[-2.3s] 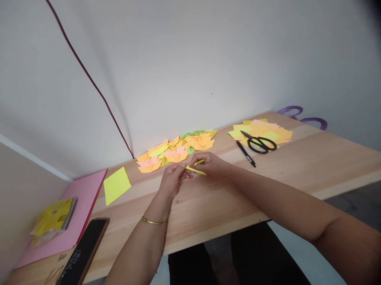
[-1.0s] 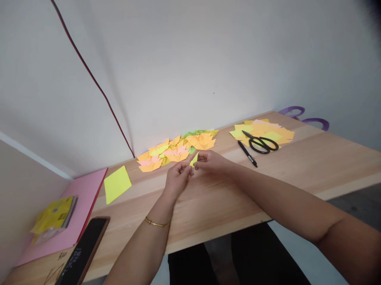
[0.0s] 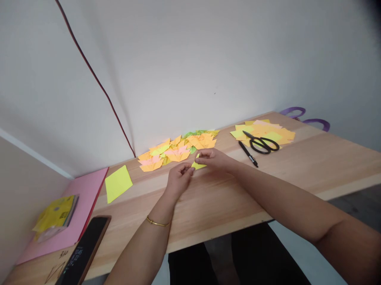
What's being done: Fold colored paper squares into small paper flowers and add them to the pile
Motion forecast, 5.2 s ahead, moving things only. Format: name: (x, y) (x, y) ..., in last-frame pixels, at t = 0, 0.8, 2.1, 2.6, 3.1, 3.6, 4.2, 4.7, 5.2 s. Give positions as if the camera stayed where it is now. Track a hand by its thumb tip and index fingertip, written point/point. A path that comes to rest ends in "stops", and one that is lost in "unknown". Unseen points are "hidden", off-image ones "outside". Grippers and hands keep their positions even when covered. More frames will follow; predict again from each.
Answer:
right hand: (196, 161)/(198, 163) (197, 167)/(195, 167) (207, 156)/(207, 157) (196, 163)/(203, 166) (196, 164)/(200, 168) (195, 165)/(200, 168) (197, 163)/(202, 166) (196, 160)/(192, 149) (193, 166)/(195, 166)

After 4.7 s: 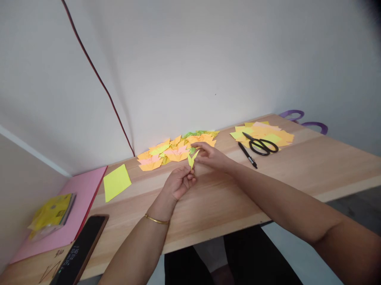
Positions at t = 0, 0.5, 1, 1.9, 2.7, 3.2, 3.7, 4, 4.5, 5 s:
small folded yellow paper: (192, 161) (191, 161) (192, 163) (195, 167) (195, 168) (194, 165) (187, 162) (191, 162) stops
right hand: (196, 160)/(192, 149) (193, 166)/(195, 167) (193, 164)/(194, 166) (203, 151)/(204, 155) (207, 159)/(205, 161) (201, 170)/(200, 171) (205, 156)/(205, 156) (195, 163)/(194, 162) (194, 165)/(194, 165) (194, 165)/(195, 167)

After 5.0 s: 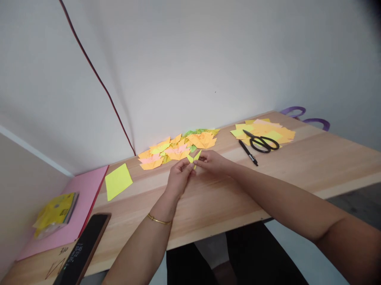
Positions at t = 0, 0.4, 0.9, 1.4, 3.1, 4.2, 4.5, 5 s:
right hand: (195, 163)/(196, 165) (195, 164)/(199, 166) (193, 166)/(198, 167) (193, 165)/(193, 163) (193, 166)/(196, 168) (194, 163)/(197, 166) (195, 158)/(197, 157) (194, 164)/(195, 163)

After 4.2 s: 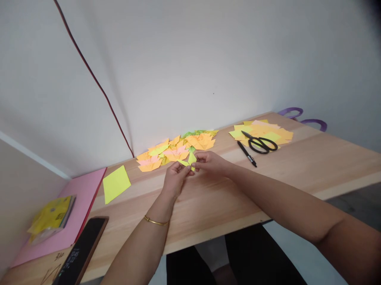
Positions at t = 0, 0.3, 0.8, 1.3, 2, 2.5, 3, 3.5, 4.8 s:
small folded yellow paper: (190, 161) (190, 160) (187, 162) (188, 162) (191, 163) (192, 162) (192, 163) (195, 162) (196, 167)
left hand: (191, 167)/(190, 164) (189, 165)/(187, 165) (189, 167)/(188, 164) (189, 166)/(189, 164) (188, 164)/(185, 162) (194, 168)/(193, 167) (193, 168)/(192, 169) stops
right hand: (193, 165)/(196, 167) (194, 160)/(196, 159) (193, 166)/(194, 165) (193, 163)/(192, 158) (194, 163)/(192, 159) (192, 163)/(193, 159) (194, 165)/(199, 169) (195, 167)/(197, 169) (197, 165)/(194, 167)

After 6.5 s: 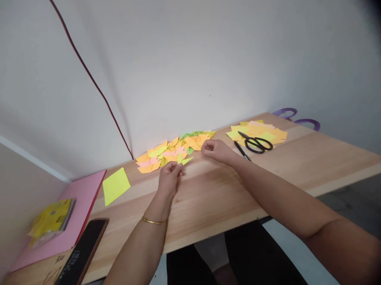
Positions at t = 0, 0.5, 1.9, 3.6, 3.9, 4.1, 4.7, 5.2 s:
small folded yellow paper: (183, 161) (189, 163) (190, 163) (188, 162) (187, 163) (187, 164) (185, 169) (184, 170)
left hand: (183, 165)/(181, 168) (192, 169)/(191, 171) (193, 170)/(192, 175) (189, 169)/(188, 169) (190, 168)/(188, 168) (190, 167)/(189, 163) (186, 167)/(186, 167) (185, 165)/(185, 168)
right hand: (204, 155)/(204, 156) (191, 164)/(190, 163) (190, 159)/(194, 167) (189, 168)/(188, 163) (191, 165)/(193, 167) (190, 166)/(194, 168) (191, 167)/(187, 167) (192, 168)/(187, 171)

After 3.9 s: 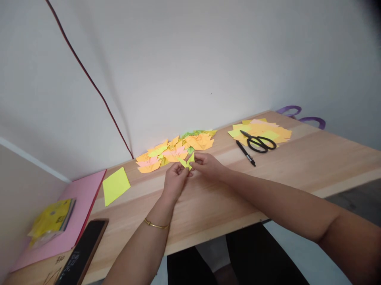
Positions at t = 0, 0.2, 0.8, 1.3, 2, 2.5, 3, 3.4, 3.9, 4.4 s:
small folded yellow paper: (188, 163) (188, 164) (185, 169) (185, 170) (190, 173) (189, 171) (191, 174) (189, 171) stops
right hand: (192, 165)/(194, 167) (191, 166)/(195, 168) (192, 167)/(187, 167) (193, 168)/(188, 171) (191, 169)/(197, 171) (194, 169)/(196, 171) (197, 171)/(198, 171) (198, 168)/(194, 167) (195, 171)/(191, 169) (193, 167)/(193, 168)

